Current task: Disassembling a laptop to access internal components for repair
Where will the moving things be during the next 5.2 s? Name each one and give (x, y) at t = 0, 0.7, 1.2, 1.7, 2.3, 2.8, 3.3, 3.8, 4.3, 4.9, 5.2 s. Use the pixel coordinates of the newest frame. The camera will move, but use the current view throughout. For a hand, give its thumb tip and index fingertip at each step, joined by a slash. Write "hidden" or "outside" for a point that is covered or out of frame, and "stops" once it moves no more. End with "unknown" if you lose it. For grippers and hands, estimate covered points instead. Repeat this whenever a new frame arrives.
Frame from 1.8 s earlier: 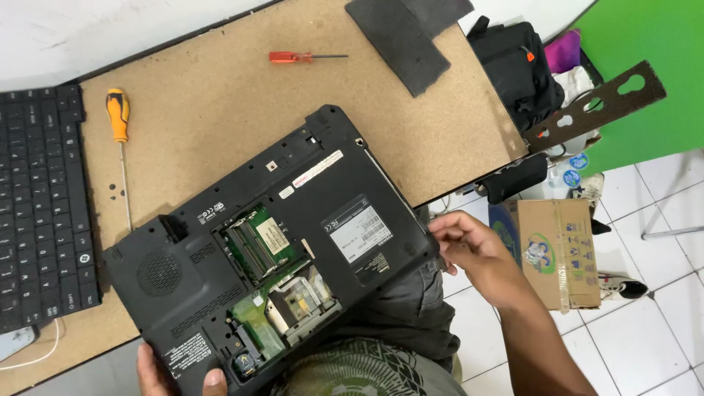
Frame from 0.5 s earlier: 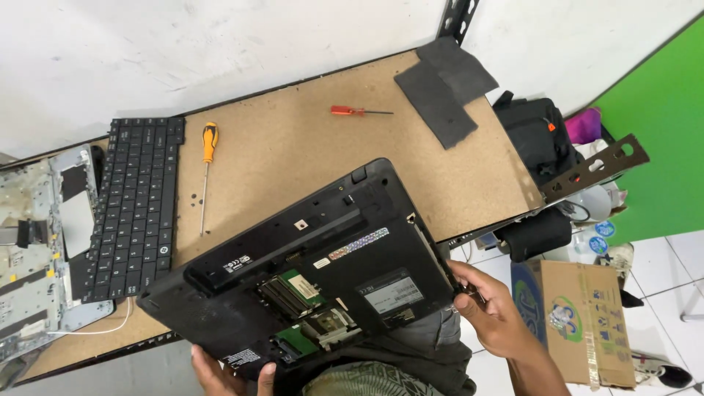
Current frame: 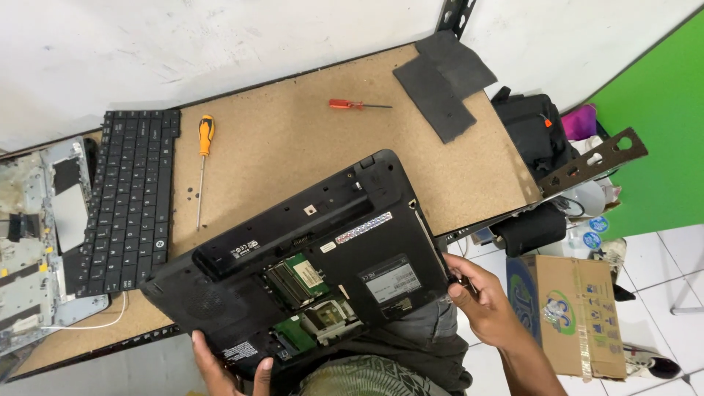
black laptop: (303, 270) (330, 261) (357, 240) (332, 194) (316, 191) (319, 189) (313, 176) (311, 166) (311, 173) (320, 171) (317, 172)
small metal keys: (463, 283) hidden hidden hidden (424, 297) (406, 293) (403, 282) (373, 296) (401, 307) (446, 225) (438, 229)
left hand: (267, 357)/(196, 335) (283, 341)/(252, 296) (293, 302)/(271, 242) (258, 201)/(252, 186) (343, 308)/(337, 232) (342, 297)/(328, 248) (360, 274)/(325, 227) (355, 250)/(313, 163) (350, 240)/(308, 159) (356, 241)/(309, 159) (355, 243)/(308, 161)
right hand: (452, 287)/(437, 254) (469, 290)/(450, 275) (492, 286)/(479, 276) (395, 299)/(395, 293) (400, 292)/(406, 296) (378, 299)/(391, 287) (383, 275)/(378, 271) (355, 288)/(364, 300) (386, 310)/(391, 302) (442, 233)/(461, 231) (441, 235)/(454, 229)

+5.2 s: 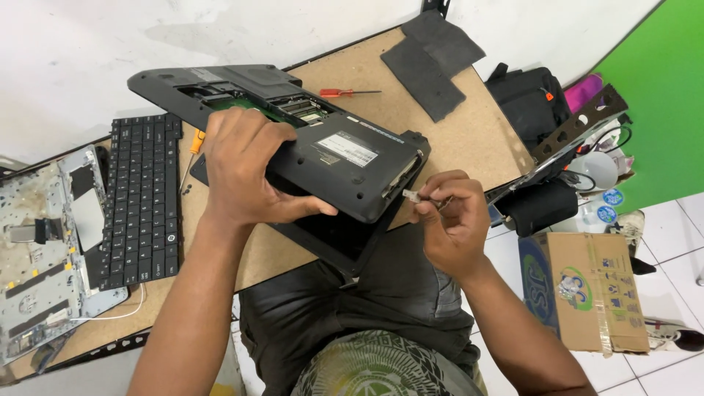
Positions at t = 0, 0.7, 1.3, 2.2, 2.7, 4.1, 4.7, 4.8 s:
small metal keys: (420, 198) (433, 192) (429, 198) (435, 183) (432, 183) (413, 190) stops
left hand: (337, 214)/(289, 142) (338, 219)/(289, 146) (337, 218)/(289, 148) (338, 217)/(291, 145) (337, 212)/(292, 144) (344, 200)/(301, 138) (344, 210)/(294, 141) (345, 209)/(296, 142)
right hand: (422, 204)/(435, 197) (402, 180)/(389, 165) (406, 184)/(389, 167) (402, 176)/(394, 168) (397, 176)/(396, 166) (422, 183)/(408, 192) (422, 186)/(414, 196) (422, 183)/(415, 193)

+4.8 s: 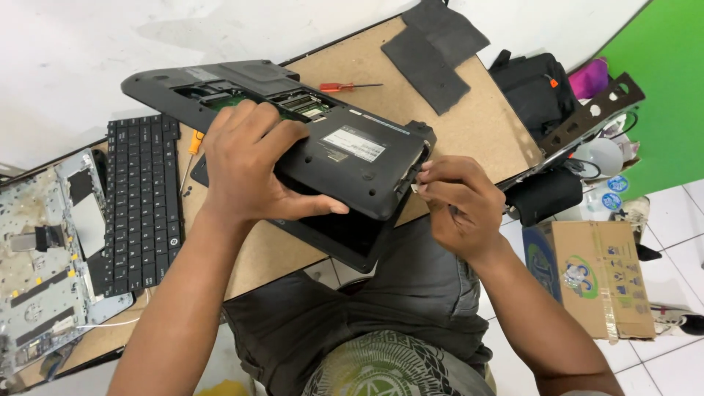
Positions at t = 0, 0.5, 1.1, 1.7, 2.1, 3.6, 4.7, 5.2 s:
black laptop: (303, 150) (301, 150) (297, 153) (302, 152) (312, 149) (318, 148) (314, 143) (310, 144)
small metal keys: (420, 189) (419, 187) (424, 179) (414, 194) (436, 168) (438, 165) (428, 171) (434, 169)
left hand: (350, 212)/(297, 143) (348, 213)/(297, 142) (346, 214)/(296, 147) (348, 214)/(300, 146) (353, 205)/(305, 140) (331, 205)/(274, 166) (311, 148)/(259, 155) (308, 147)/(256, 158)
right hand: (429, 181)/(421, 192) (429, 179)/(422, 192) (429, 173)/(422, 183) (416, 201)/(410, 208) (439, 169)/(432, 162) (438, 151)/(442, 169) (438, 158)/(437, 175) (431, 158)/(434, 174)

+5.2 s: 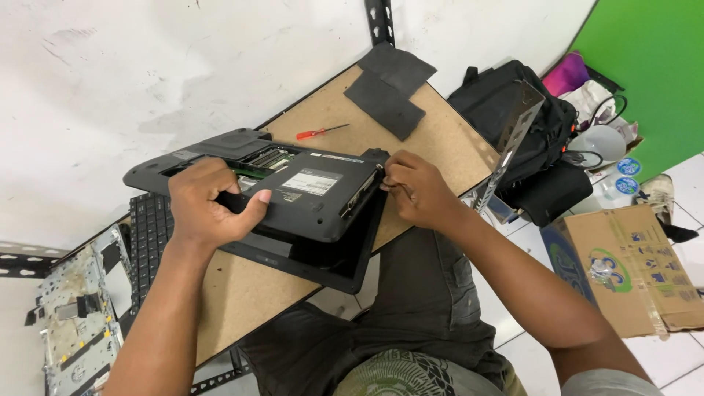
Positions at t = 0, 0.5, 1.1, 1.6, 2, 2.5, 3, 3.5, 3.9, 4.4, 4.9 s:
black laptop: (271, 185) (271, 185) (268, 186) (272, 192) (273, 190) (277, 190) (273, 195) (272, 195) (268, 200) (263, 201) (262, 202)
small metal keys: (389, 186) (385, 187) (390, 182) (394, 179) (403, 170) (398, 171) stops
right hand: (385, 177)/(391, 191) (382, 188)/(391, 192) (384, 179)/(399, 194) (397, 177)/(395, 177) (404, 172)/(403, 168) (402, 170)/(401, 160) (407, 172)/(406, 160) (407, 172)/(405, 161) (406, 174)/(404, 164) (405, 173)/(403, 162) (398, 175)/(400, 167)

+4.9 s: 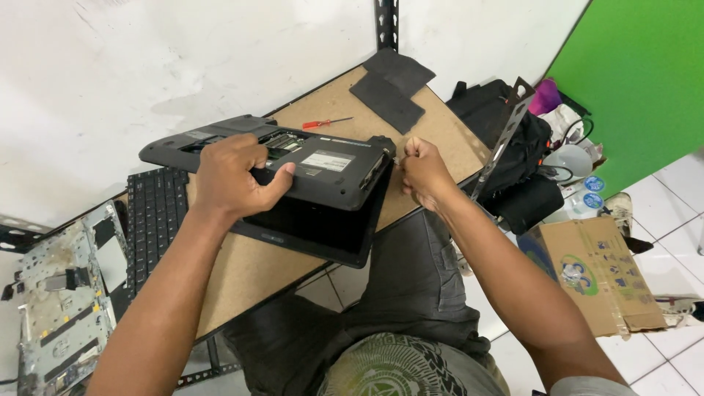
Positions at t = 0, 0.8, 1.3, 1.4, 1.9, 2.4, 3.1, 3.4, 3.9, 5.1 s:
small metal keys: (398, 161) (405, 159) (406, 173) (403, 174) (396, 180) (396, 176) (394, 181) stops
right hand: (402, 164)/(405, 156) (410, 160)/(415, 151) (407, 171)/(406, 174) (406, 173)/(405, 181) (399, 175)/(398, 187) stops

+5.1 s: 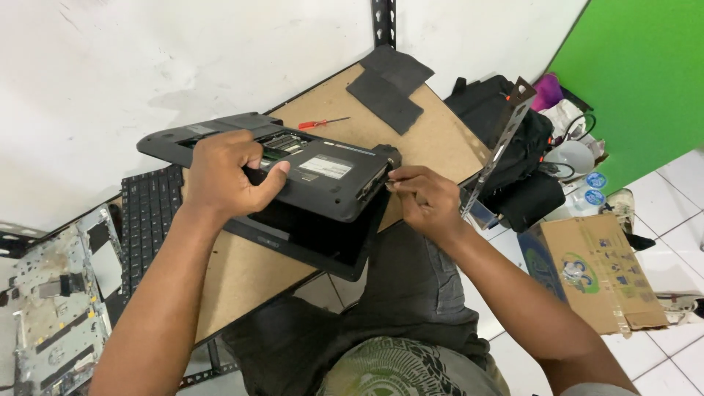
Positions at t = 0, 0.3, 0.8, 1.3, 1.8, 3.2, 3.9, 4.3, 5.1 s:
black laptop: (286, 173) (284, 174) (286, 174) (287, 172) (292, 175) (299, 166) (296, 165) (293, 167) (291, 169)
small metal keys: (392, 185) (391, 188) (394, 182) (397, 176) (397, 179) hidden hidden (381, 192) (372, 209)
left hand: (284, 161)/(245, 177) (284, 162)/(246, 179) (287, 167)/(248, 182) (286, 165)/(246, 182) (316, 193)/(290, 163) (343, 215)/(296, 178) (341, 214)/(292, 174) (342, 214)/(290, 175) (342, 226)/(294, 178)
right hand: (396, 176)/(394, 189) (396, 179)/(393, 190) (396, 173)/(396, 185) (397, 165)/(401, 182) (398, 175)/(401, 188) (405, 164)/(409, 170) (389, 185)/(381, 189) (388, 188)/(374, 187) (378, 199)/(371, 211)

